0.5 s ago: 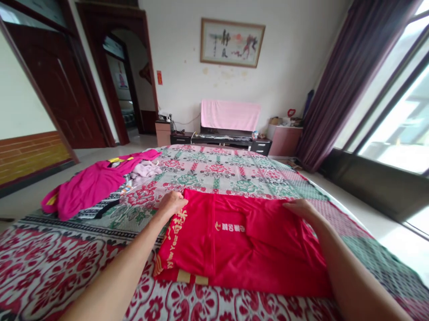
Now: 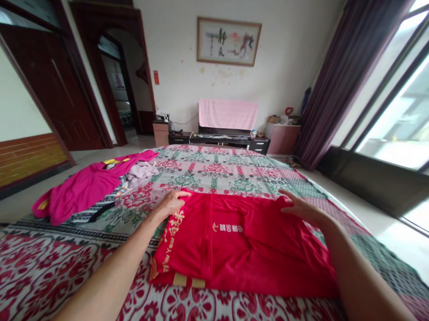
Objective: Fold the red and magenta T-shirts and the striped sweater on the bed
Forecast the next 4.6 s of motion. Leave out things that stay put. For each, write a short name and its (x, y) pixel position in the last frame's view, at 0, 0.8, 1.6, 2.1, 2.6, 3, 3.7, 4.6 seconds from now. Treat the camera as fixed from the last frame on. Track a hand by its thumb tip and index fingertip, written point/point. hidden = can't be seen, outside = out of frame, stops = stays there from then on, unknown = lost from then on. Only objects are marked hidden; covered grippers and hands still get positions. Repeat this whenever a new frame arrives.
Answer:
red T-shirt: (240, 243) (230, 208) (233, 206) stops
left hand: (182, 203)/(189, 195) (184, 176)/(183, 168) (168, 227)/(165, 224) (164, 228)/(164, 225) (163, 229)/(161, 230) (189, 209)/(188, 194) unknown
right hand: (280, 209)/(274, 200) (268, 180)/(268, 171) (214, 224)/(206, 223) (207, 228)/(202, 223) (209, 229)/(205, 229) (209, 234)/(199, 228) (206, 229)/(200, 229) (199, 197)/(192, 197)

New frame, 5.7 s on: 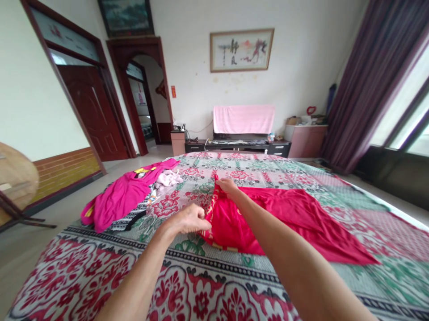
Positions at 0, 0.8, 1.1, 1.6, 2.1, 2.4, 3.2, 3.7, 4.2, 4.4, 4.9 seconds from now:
red T-shirt: (275, 221) (289, 226) (291, 225) (287, 227) (287, 226) (290, 226) (294, 220) stops
left hand: (207, 227)/(199, 226) (282, 230)/(277, 227) (287, 234)/(282, 231) (254, 214)/(252, 209) (257, 219)/(252, 213) (257, 220)/(254, 215) (277, 240)/(275, 241) (273, 237)/(272, 237) (276, 241)/(274, 243) (277, 241)/(273, 248) (275, 244)/(285, 251)
right hand: (214, 183)/(214, 186) (268, 186)/(272, 188) (272, 189)/(273, 189) (277, 200)/(272, 191) (276, 199)/(271, 192) (283, 206)/(278, 201) (292, 243)/(285, 243) (293, 252)/(283, 259) (282, 253)/(280, 258) (288, 248)/(285, 253) (293, 235)/(286, 238)

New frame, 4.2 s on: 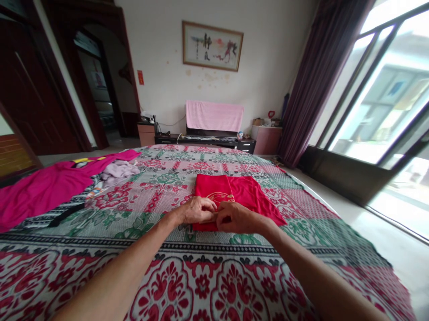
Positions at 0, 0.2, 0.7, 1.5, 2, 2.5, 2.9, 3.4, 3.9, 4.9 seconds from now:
red T-shirt: (233, 199) (232, 197) (233, 196) (233, 199) (233, 198) (233, 199) (233, 204) (232, 203) (206, 200) (229, 203)
left hand: (216, 216)/(216, 219) (217, 216)/(214, 223) (214, 219)/(221, 223) (210, 225)/(212, 230) (218, 226)/(220, 229) (204, 206)/(202, 212) (206, 222)/(194, 225) (203, 224)/(195, 225) (175, 196)/(167, 199) (242, 208)/(240, 208)
right hand: (221, 226)/(219, 230) (223, 220)/(222, 225) (232, 210)/(226, 213) (230, 211)/(226, 211) (233, 219)/(227, 209) (233, 217)/(226, 210) (215, 188)/(208, 189) (199, 187)/(200, 183) (190, 169)/(190, 174) (234, 183)/(235, 173)

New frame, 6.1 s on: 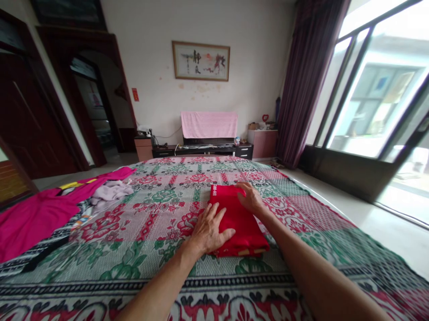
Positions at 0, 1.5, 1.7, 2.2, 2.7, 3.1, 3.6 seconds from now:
left hand: (234, 231)/(225, 209) (208, 211)/(212, 208) (208, 212)/(212, 209) (210, 212)/(213, 209) (210, 212)/(212, 210) (211, 213)/(214, 209) (225, 222)/(227, 222)
right hand: (239, 193)/(234, 188) (224, 215)/(218, 203) (225, 233)/(219, 211) (225, 243)/(220, 213) (228, 227)/(223, 209) (244, 208)/(246, 206) (242, 200)/(244, 202)

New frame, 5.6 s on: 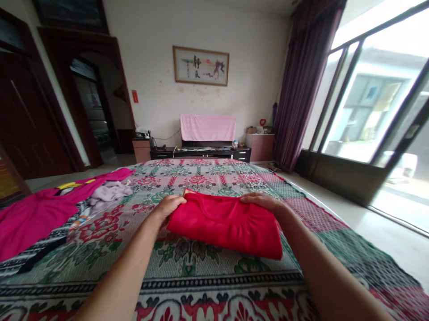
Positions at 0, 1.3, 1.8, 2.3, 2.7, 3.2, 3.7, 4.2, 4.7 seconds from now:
red T-shirt: (225, 223) (221, 225) (219, 225) (218, 225) (218, 225) (218, 225) (231, 218) (283, 202) (280, 200)
right hand: (241, 200)/(242, 204) (245, 205)/(244, 202) (249, 207)/(247, 200) (252, 212)/(252, 203) (252, 212)/(252, 204) (252, 213)/(248, 198) (260, 205)/(255, 201) (307, 197)/(300, 189) (302, 197)/(293, 191)

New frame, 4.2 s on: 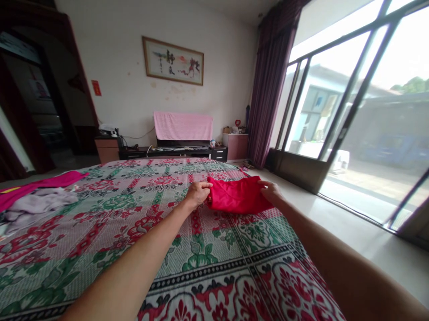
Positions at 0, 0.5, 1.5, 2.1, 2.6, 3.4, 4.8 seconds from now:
magenta T-shirt: (30, 188) (30, 188) (30, 188) (30, 188) hidden outside (29, 242)
left hand: (211, 190)/(214, 186) (205, 207)/(208, 204) (87, 235)/(94, 230) (57, 230)/(67, 218) outside (65, 239)/(77, 232) (58, 253)/(73, 247)
right hand: (261, 190)/(257, 183) (256, 190)/(250, 185) (189, 223)/(182, 225) (186, 222)/(182, 223) (186, 222)/(182, 224) (187, 222)/(183, 223) (150, 210)/(149, 197)

